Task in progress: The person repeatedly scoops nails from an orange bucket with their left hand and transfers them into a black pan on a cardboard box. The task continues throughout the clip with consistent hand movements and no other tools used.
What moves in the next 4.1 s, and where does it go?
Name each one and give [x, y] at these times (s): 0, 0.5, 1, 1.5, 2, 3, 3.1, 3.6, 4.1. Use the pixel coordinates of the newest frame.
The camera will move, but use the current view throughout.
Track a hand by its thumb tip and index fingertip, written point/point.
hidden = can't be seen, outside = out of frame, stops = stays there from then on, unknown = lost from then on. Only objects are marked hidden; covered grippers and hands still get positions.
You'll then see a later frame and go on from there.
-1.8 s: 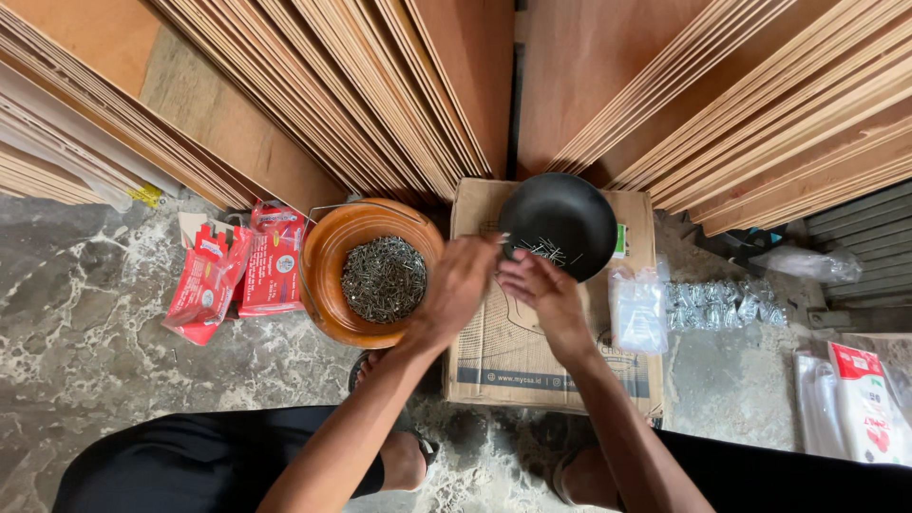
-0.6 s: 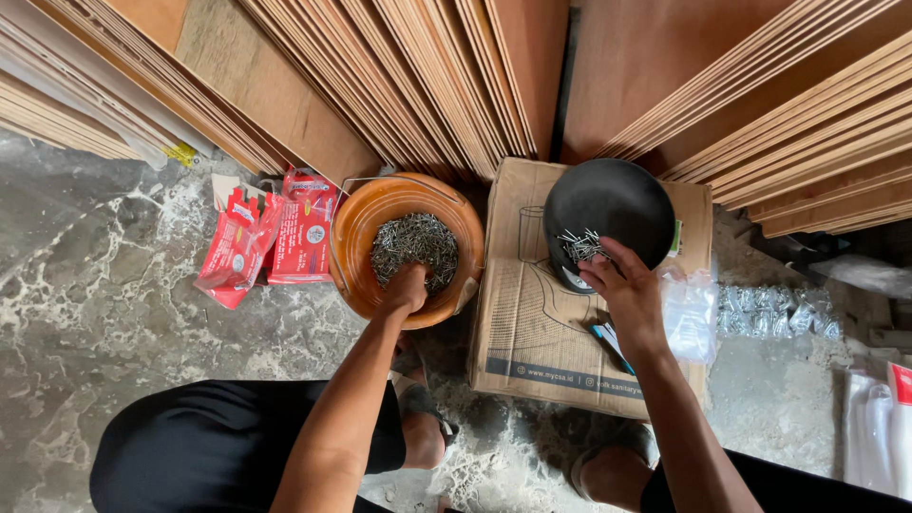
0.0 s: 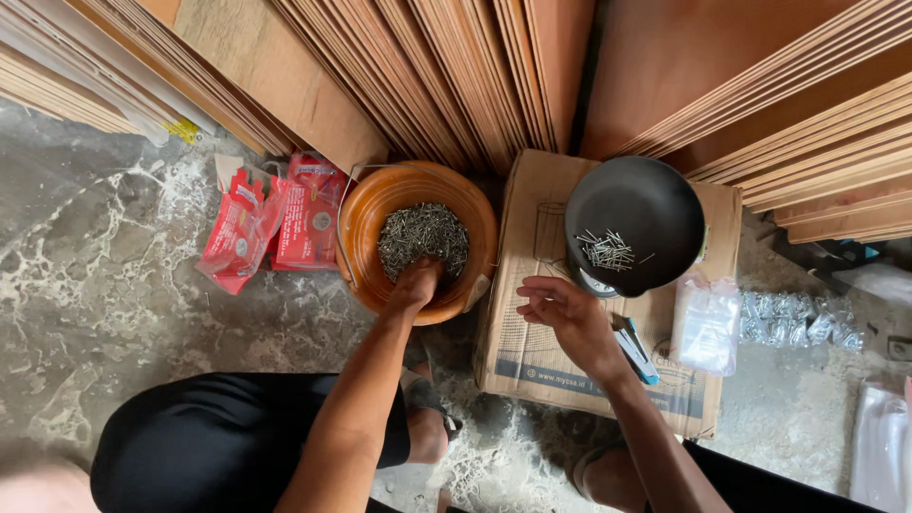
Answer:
small bunch of nails: hidden hidden hidden [543, 259] [597, 264] hidden hidden hidden hidden
left hand: [438, 268]/[444, 270] [432, 270]/[432, 284] [435, 257]/[441, 251] [536, 243]/[541, 238] [541, 243]/[542, 242] [431, 267]/[428, 264] [433, 268]/[432, 271] [428, 287]/[431, 280] [435, 260]/[433, 255]
right hand: [534, 302]/[523, 283] [524, 309]/[509, 291] [531, 308]/[516, 294] [562, 268]/[543, 256] [602, 258]/[595, 243] [542, 297]/[527, 273] [527, 304]/[515, 283] [512, 313]/[497, 299] [522, 314]/[507, 300]

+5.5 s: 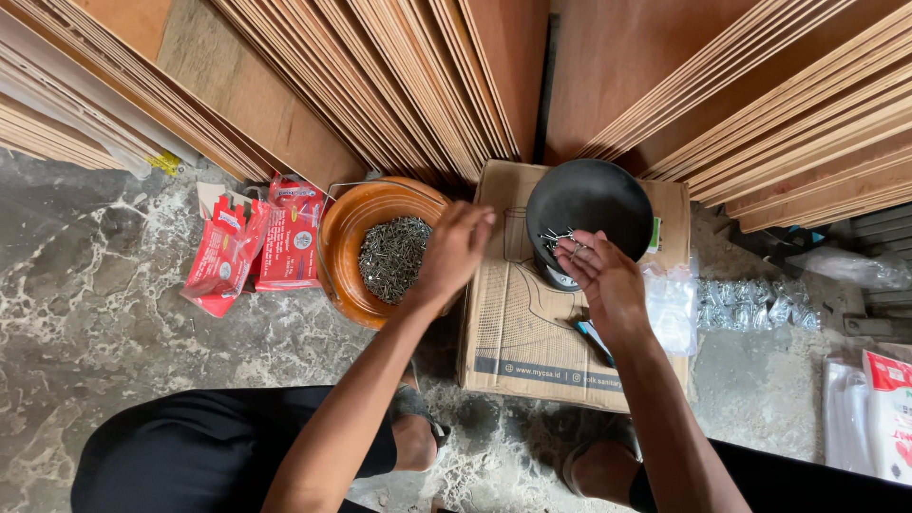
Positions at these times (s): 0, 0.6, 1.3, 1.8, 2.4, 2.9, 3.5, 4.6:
left hand: [489, 224]/[496, 215] [404, 291]/[414, 276] [414, 286]/[413, 277] [413, 290]/[414, 286] [413, 269]/[413, 270] [522, 221]/[516, 221] [498, 226]/[501, 223] [413, 298]/[417, 288]
right hand: [599, 235]/[575, 235] [553, 252]/[547, 237] [481, 305]/[469, 296] [487, 300]/[474, 294] [491, 299]/[480, 293] [543, 239]/[519, 248] [626, 232]/[603, 226] [490, 304]/[478, 297]

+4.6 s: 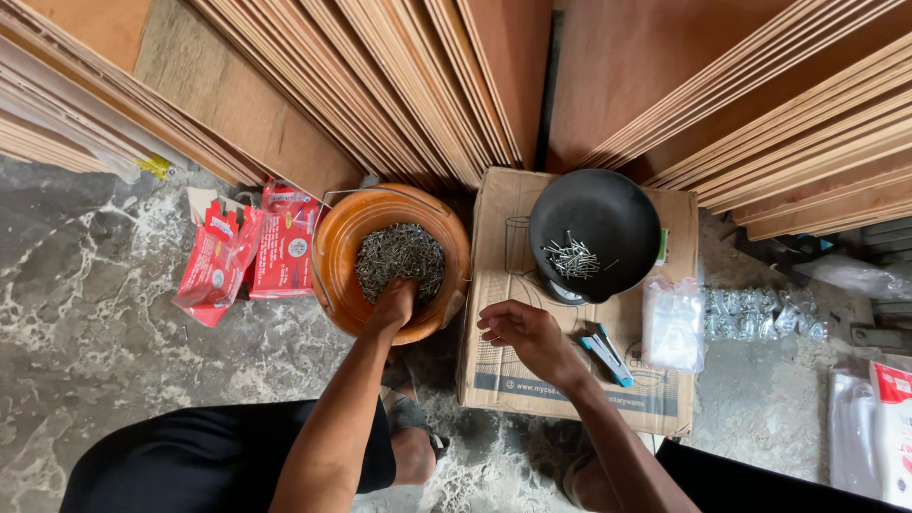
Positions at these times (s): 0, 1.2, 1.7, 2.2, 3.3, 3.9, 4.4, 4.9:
left hand: [413, 308]/[417, 296] [415, 304]/[418, 299] [416, 306]/[421, 301] [408, 292]/[417, 283] [530, 247]/[533, 239] [407, 296]/[420, 282] [416, 289]/[424, 287] [416, 298]/[420, 308]
right hand: [493, 323]/[480, 315] [476, 340]/[464, 333] [486, 338]/[471, 333] [494, 334]/[478, 328] [611, 254]/[586, 250] [547, 280]/[538, 262] [487, 319]/[475, 308] [485, 325]/[471, 317]

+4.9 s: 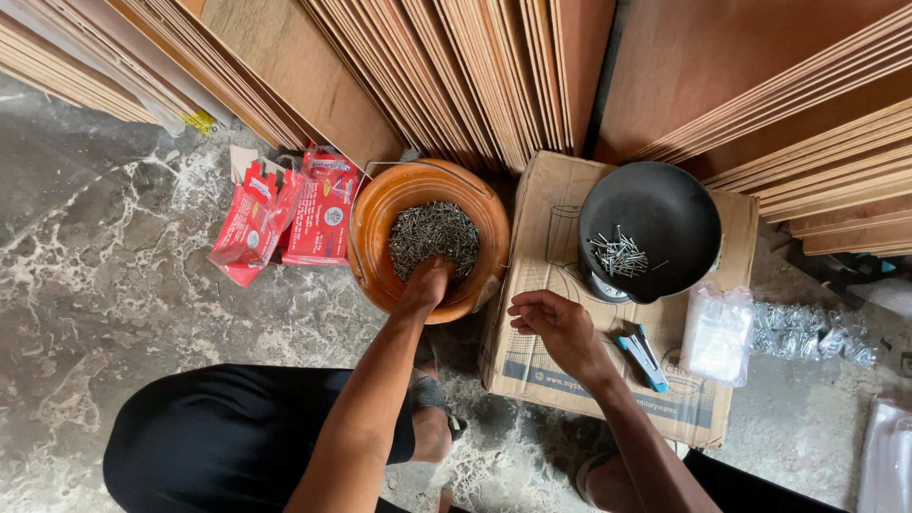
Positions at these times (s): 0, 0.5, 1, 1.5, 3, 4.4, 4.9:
small bunch of nails: hidden hidden [532, 226] [636, 280] hidden hidden hidden
left hand: [449, 277]/[451, 287] [439, 273]/[449, 259] [533, 231]/[535, 232] [631, 275]/[635, 269] [448, 276]/[447, 253] [444, 277]/[449, 270] [505, 227]/[509, 227]
right hand: [526, 311]/[511, 301] [525, 312]/[511, 301] [574, 280]/[565, 262] [665, 253]/[631, 253] [512, 312]/[499, 304] [514, 319]/[500, 311] [552, 282]/[544, 265]

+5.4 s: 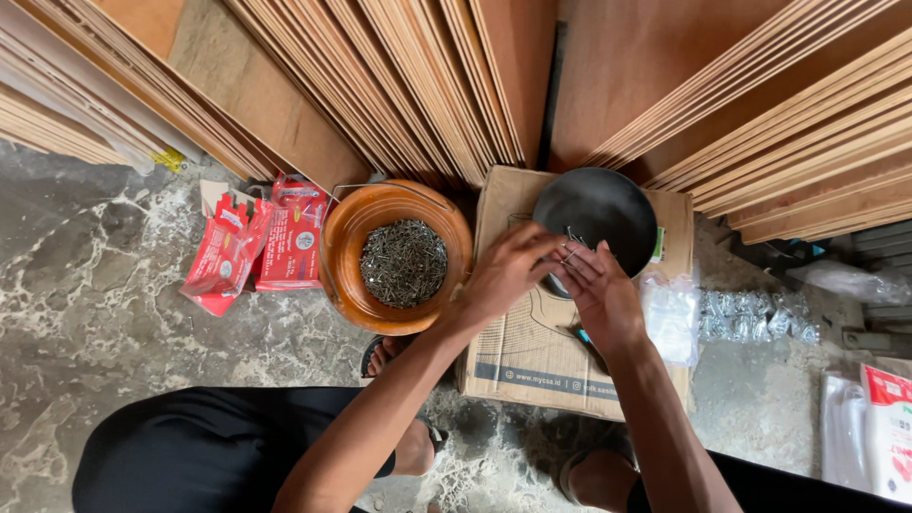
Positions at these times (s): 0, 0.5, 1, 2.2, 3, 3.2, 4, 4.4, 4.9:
left hand: [563, 265]/[560, 248] [434, 260]/[441, 258] [406, 296]/[410, 293] [414, 305]/[419, 291] [421, 283]/[422, 289] [421, 281]/[424, 290] [536, 256]/[541, 257] [553, 259]/[543, 245] [421, 273]/[428, 267]
right hand: [601, 242]/[570, 243] [624, 240]/[611, 233] [497, 302]/[486, 288] [478, 318]/[465, 310] [478, 321]/[467, 311] [482, 325]/[469, 314] [563, 247]/[539, 251] [620, 243]/[591, 244] [605, 248]/[587, 247]

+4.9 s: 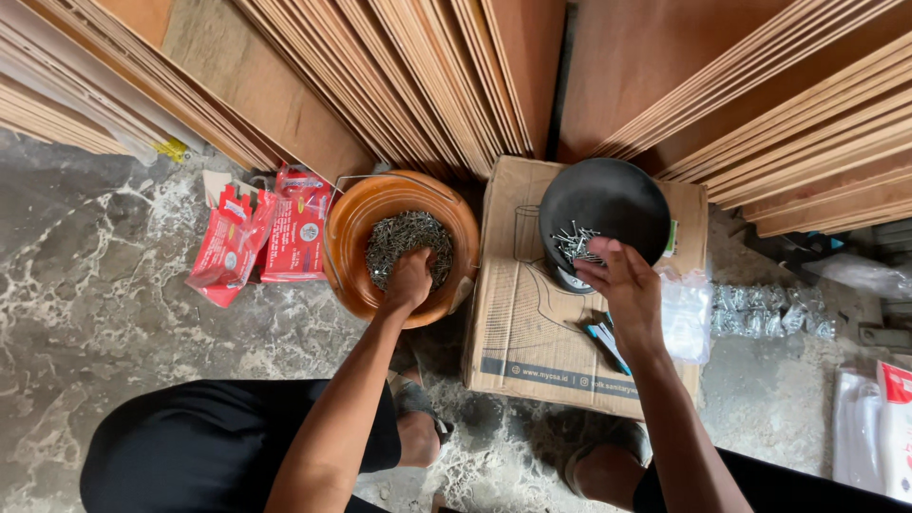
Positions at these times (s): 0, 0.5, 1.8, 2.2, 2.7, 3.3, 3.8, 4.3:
small bunch of nails: hidden hidden hidden [439, 234] [586, 263] hidden hidden hidden
left hand: [427, 264]/[434, 259] [412, 287]/[422, 278] [419, 273]/[427, 259] [447, 249]/[443, 251] [588, 273]/[575, 255] [449, 251]/[451, 250] [417, 285]/[425, 277] [426, 287]/[434, 286]
right hand: [617, 242]/[597, 240] [496, 306]/[483, 300] [498, 314]/[483, 308] [518, 298]/[505, 288] [605, 239]/[569, 243] [639, 239]/[622, 234] [529, 293]/[517, 282] [504, 314]/[490, 306]

